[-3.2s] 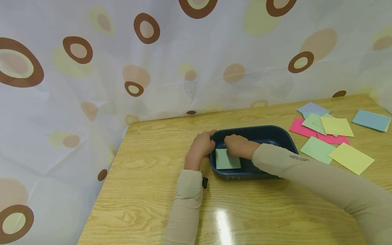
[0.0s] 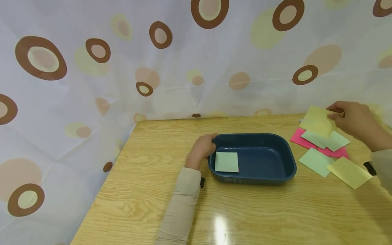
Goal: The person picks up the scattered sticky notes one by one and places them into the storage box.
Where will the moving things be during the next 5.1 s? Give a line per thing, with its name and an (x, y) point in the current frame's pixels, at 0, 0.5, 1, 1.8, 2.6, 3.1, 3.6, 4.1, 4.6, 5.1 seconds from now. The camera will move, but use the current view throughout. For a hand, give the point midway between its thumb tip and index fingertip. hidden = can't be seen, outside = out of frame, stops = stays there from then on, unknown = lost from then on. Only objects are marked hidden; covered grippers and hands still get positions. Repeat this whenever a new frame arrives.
yellow sticky note: (319, 121) (278, 122) (252, 134) (233, 152) (226, 160) stops
right hand: (326, 114) (286, 115) (258, 126) (238, 143) (231, 152) (232, 153) (231, 153) (232, 153) (232, 151) (231, 148)

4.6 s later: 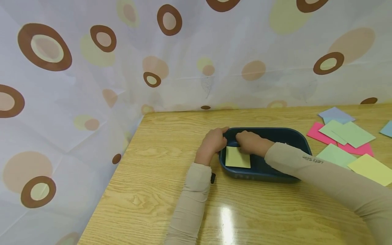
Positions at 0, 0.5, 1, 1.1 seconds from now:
right hand: (243, 147) (242, 143) (264, 117) (280, 110)

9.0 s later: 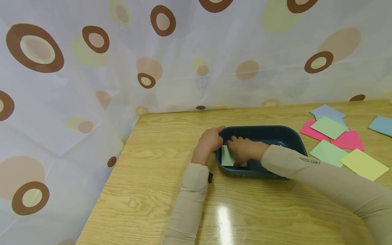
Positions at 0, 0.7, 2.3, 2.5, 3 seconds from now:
pale green sticky note: (330, 128) hidden hidden (336, 120) (315, 100)
right hand: (234, 154) (269, 114) unknown

